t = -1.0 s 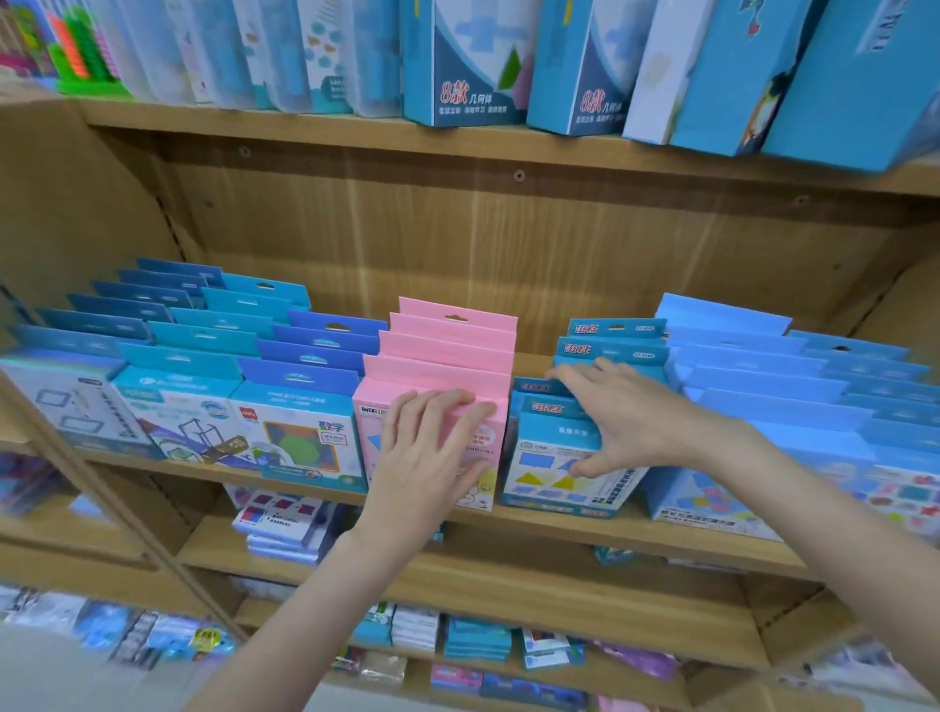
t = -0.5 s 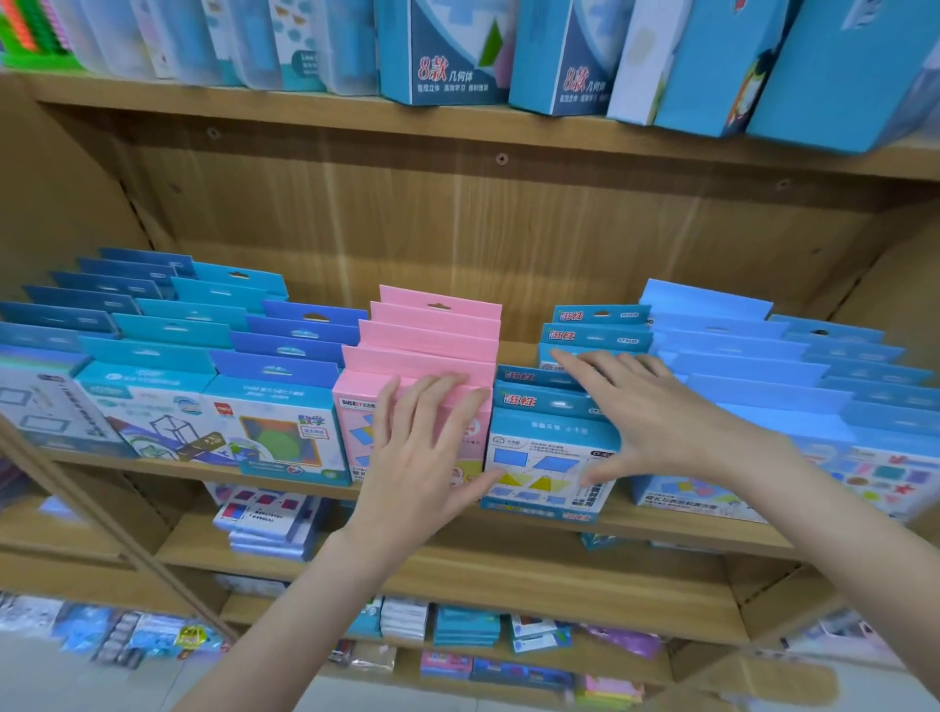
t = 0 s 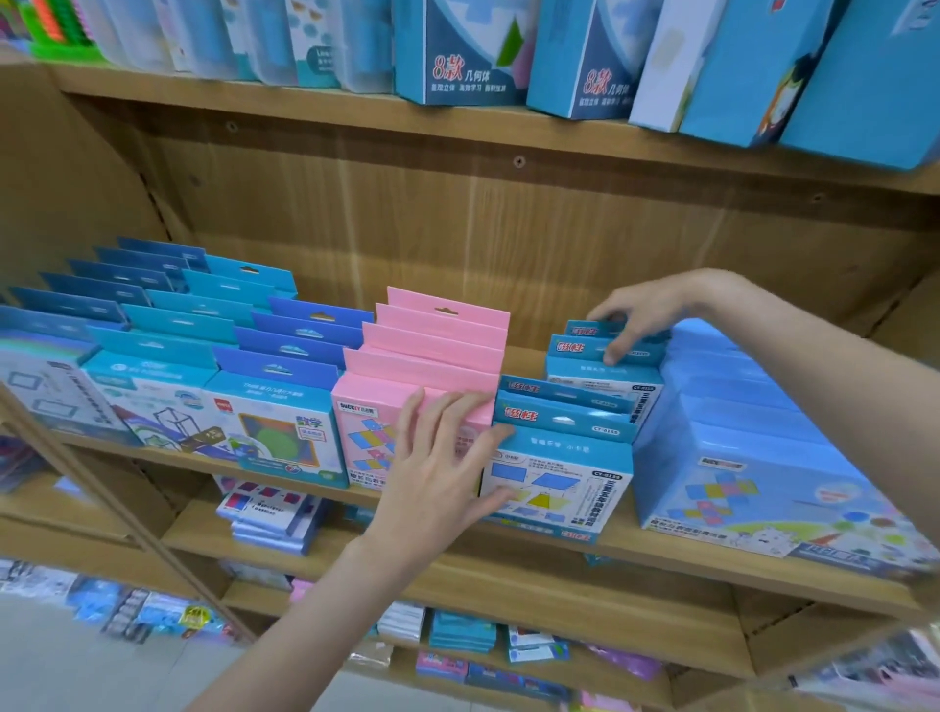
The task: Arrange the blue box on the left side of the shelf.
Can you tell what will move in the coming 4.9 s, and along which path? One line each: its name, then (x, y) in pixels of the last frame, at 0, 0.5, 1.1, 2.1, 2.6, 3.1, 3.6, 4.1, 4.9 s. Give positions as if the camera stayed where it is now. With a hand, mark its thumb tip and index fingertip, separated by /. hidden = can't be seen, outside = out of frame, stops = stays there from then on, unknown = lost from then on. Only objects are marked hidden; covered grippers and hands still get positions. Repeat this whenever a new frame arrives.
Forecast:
pair of teal shape boxes: (605, 360) (560, 361) stops
three light blue boxes: (756, 477) (756, 477) (756, 477) (768, 474) (715, 483) stops
pair of light blue boxes: (712, 345) (712, 345) (712, 345) (712, 345) (712, 345) (712, 345) (753, 340) (733, 347) (710, 351)
left hand: (518, 477)/(494, 420) (516, 475)/(494, 421) (497, 486)/(494, 412) (607, 528)/(604, 391) (593, 516)/(600, 395) (709, 502)/(658, 360) (699, 505)/(667, 386) stops
right hand: (608, 364)/(591, 350) (556, 377)/(532, 363) (565, 375)/(552, 342) (762, 496)/(736, 369) (703, 509)/(675, 380) (768, 345)/(753, 279) (708, 359)/(688, 350) (704, 371)/(667, 366) (725, 371)/(685, 355)

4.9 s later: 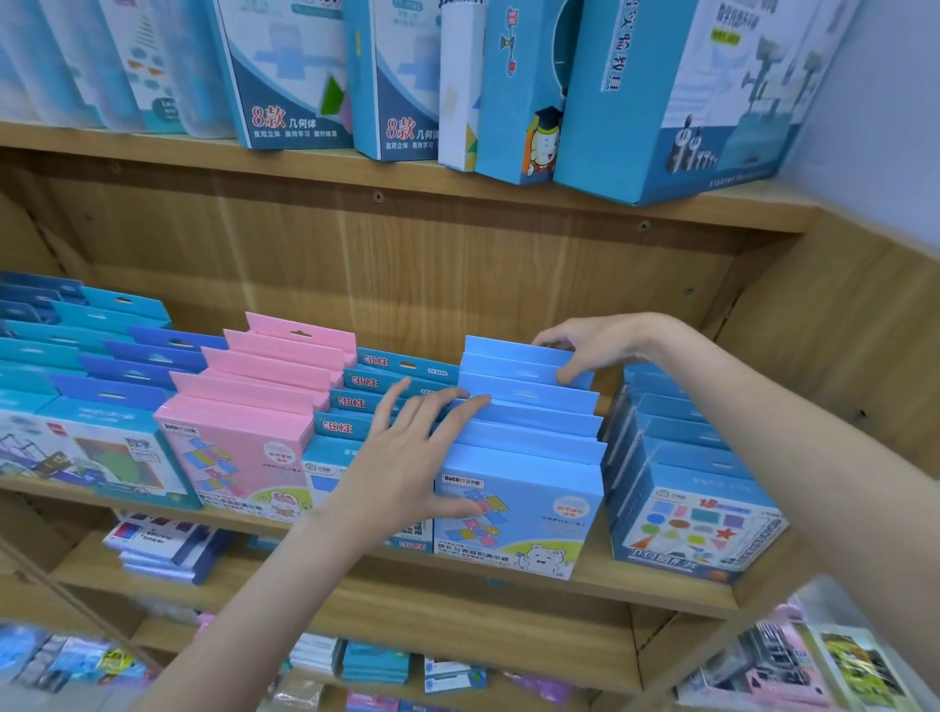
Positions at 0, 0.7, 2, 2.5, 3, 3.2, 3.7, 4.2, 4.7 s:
three blue boxes with colorful shapes: (693, 499) (699, 502) (651, 511) (650, 514) (661, 518) stops
pair of blue boxes with colorful shapes: (658, 389) (658, 389) (658, 389) (658, 389) (658, 389) (658, 389) (670, 394) (653, 390) (638, 390)
left hand: (493, 507)/(479, 400) (533, 549)/(552, 413) (522, 542)/(556, 426) (523, 543)/(555, 426) (605, 534)/(584, 412) (635, 537)/(602, 444) (606, 532)/(590, 456) (603, 527)/(586, 455) (609, 516)/(570, 416)
right hand: (552, 386)/(526, 372) (670, 458)/(658, 376) (637, 530)/(635, 389) (636, 543)/(619, 421) (654, 465)/(642, 388) (686, 368)/(667, 318) (669, 408)/(639, 398) (627, 393)/(609, 360) (627, 393)/(619, 368)

